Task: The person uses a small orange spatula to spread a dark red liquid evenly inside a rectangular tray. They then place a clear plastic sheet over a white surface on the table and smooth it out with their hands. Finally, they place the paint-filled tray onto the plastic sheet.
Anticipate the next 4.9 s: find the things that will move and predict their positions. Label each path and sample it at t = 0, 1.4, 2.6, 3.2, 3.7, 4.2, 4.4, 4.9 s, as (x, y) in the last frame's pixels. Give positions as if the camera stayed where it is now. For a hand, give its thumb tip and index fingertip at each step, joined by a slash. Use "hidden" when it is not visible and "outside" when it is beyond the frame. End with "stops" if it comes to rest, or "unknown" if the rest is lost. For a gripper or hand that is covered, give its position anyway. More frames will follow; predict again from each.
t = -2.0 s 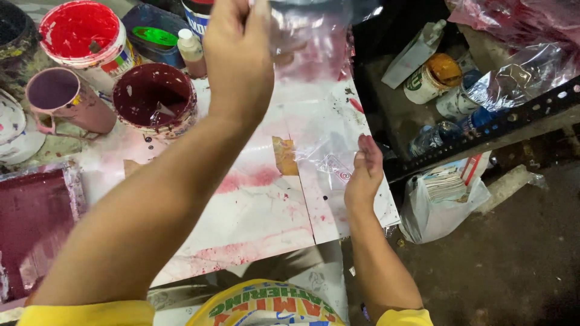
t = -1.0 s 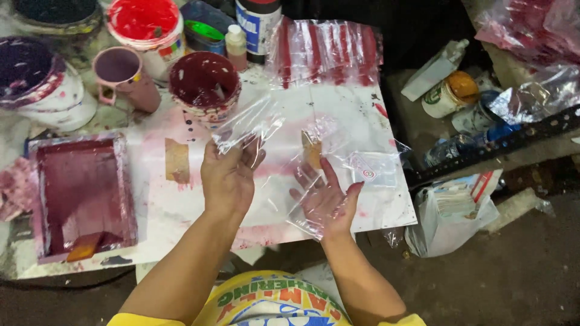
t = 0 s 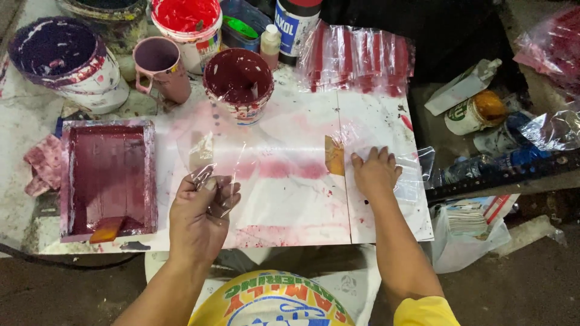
clear plastic sheet: (231, 154) (256, 164) (253, 179) (263, 183) (263, 194) (266, 199) (268, 204) (263, 207)
left hand: (212, 182)/(207, 173) (225, 187)/(221, 177) (215, 166)/(207, 156) (206, 181)/(199, 176) (206, 198)/(198, 196) (195, 218)/(203, 196) (202, 209)/(202, 202) (200, 213)/(196, 211)
right hand: (355, 154)/(374, 150) (412, 154)/(434, 138) (304, 185)/(310, 165) (343, 191)/(335, 180) (340, 192)/(336, 180) (332, 199)/(331, 187) (331, 199)/(330, 188) (326, 203)/(326, 191)

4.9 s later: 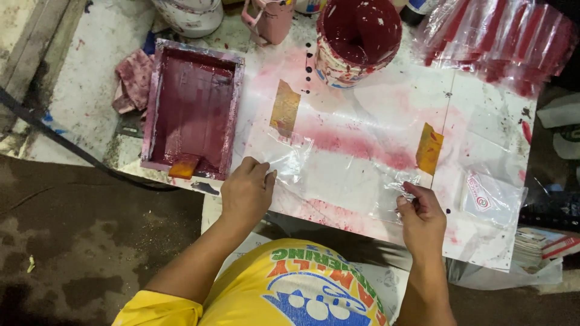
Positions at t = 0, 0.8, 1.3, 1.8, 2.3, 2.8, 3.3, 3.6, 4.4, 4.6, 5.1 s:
clear plastic sheet: (335, 183) (328, 175) (325, 176) (326, 177) (329, 178) (333, 176) stops
left hand: (273, 171)/(268, 167) (260, 174)/(250, 163) (261, 176)/(252, 166) (262, 178)/(251, 168) (266, 179)/(255, 165) (318, 208)/(316, 172) (326, 216)/(320, 179) (326, 217)/(320, 180) (319, 208)/(302, 168) (308, 198)/(283, 161) (314, 211)/(300, 171)
right hand: (404, 198)/(408, 185) (387, 192)/(392, 180) (386, 192)/(391, 181) (388, 192)/(391, 179) (400, 188)/(405, 175) (350, 220)/(363, 190) (359, 218)/(374, 191) (363, 217)/(379, 193) stops

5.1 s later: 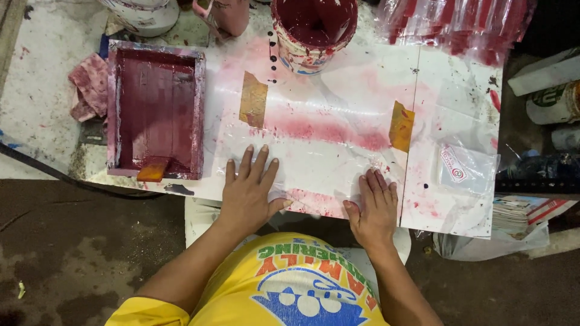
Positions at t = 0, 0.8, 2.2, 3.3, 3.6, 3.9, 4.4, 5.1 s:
right hand: (344, 201)/(360, 178) (347, 198)/(365, 176) (343, 196)/(360, 172) (343, 195)/(360, 175) (342, 195)/(360, 175) (341, 196)/(360, 176) (341, 201)/(354, 167) (340, 183)/(347, 150)

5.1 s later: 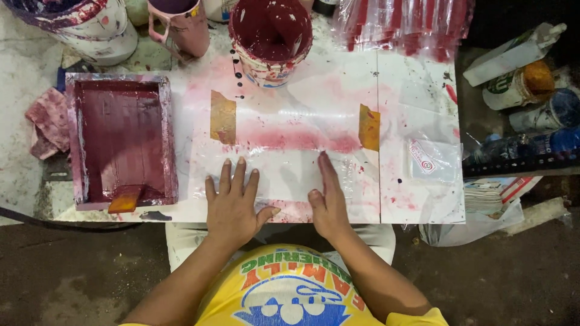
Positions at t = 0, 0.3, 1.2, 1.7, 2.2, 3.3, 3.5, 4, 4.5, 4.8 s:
left hand: (279, 208)/(256, 173) (277, 208)/(256, 173) (277, 208)/(255, 173) (279, 208)/(254, 173) (279, 210)/(254, 174) (278, 209)/(254, 174) (278, 209)/(254, 174) (266, 200)/(250, 178) (271, 202)/(251, 179) (272, 203)/(251, 179)
right hand: (315, 191)/(320, 157) (332, 197)/(340, 166) (322, 204)/(334, 179) (323, 206)/(335, 181) (323, 207)/(336, 181) (327, 206)/(338, 182) (323, 204)/(336, 180) stops

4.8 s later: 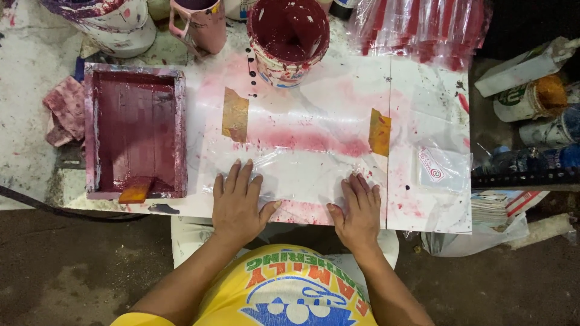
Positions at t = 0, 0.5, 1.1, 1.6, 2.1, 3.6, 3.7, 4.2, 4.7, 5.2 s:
rectangular tray coated in dark red paint: (136, 131) (136, 131) (136, 131) (136, 131) (136, 131) (152, 132) (154, 132) (154, 132) (155, 131) (164, 126)
left hand: (279, 201)/(260, 177) (280, 202)/(261, 177) (241, 212)/(225, 189) (250, 226)/(242, 208) (270, 215)/(253, 184) (93, 143)/(82, 138) (92, 141)/(84, 136) (92, 138)/(91, 136) (101, 142)/(98, 140) (110, 149)/(104, 147)
right hand: (328, 205)/(342, 182) (329, 204)/(343, 183) (355, 208)/(361, 189) (386, 227)/(391, 208) (311, 225)/(325, 197) (212, 167)/(212, 151) (201, 155)/(208, 145) (186, 148)/(193, 144) (187, 148)/(192, 145) (198, 145)/(203, 140)

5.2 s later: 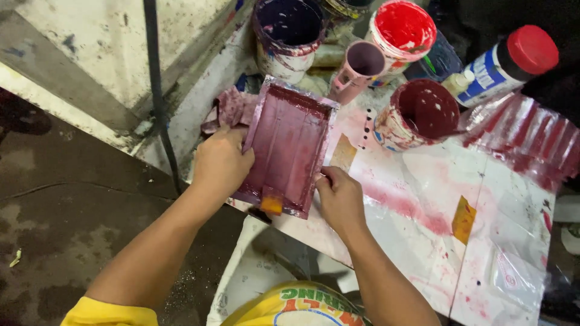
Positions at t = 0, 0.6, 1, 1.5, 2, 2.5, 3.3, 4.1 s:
rectangular tray coated in dark red paint: (286, 148) (378, 217) (410, 236) (411, 236) (405, 238) (415, 247) stops
left hand: (248, 152)/(242, 149) (340, 218)/(334, 207) (377, 238)/(370, 227) (382, 246)/(372, 230) (380, 246)/(370, 232) (388, 253)/(381, 238) (390, 252)/(381, 237) (388, 255)/(375, 236)
right hand: (317, 175)/(317, 171) (412, 255)/(412, 248) (445, 274)/(443, 267) (447, 272)/(443, 265) (434, 277)/(434, 266) (452, 283)/(448, 274) (449, 282)/(445, 274) (447, 283)/(446, 274)

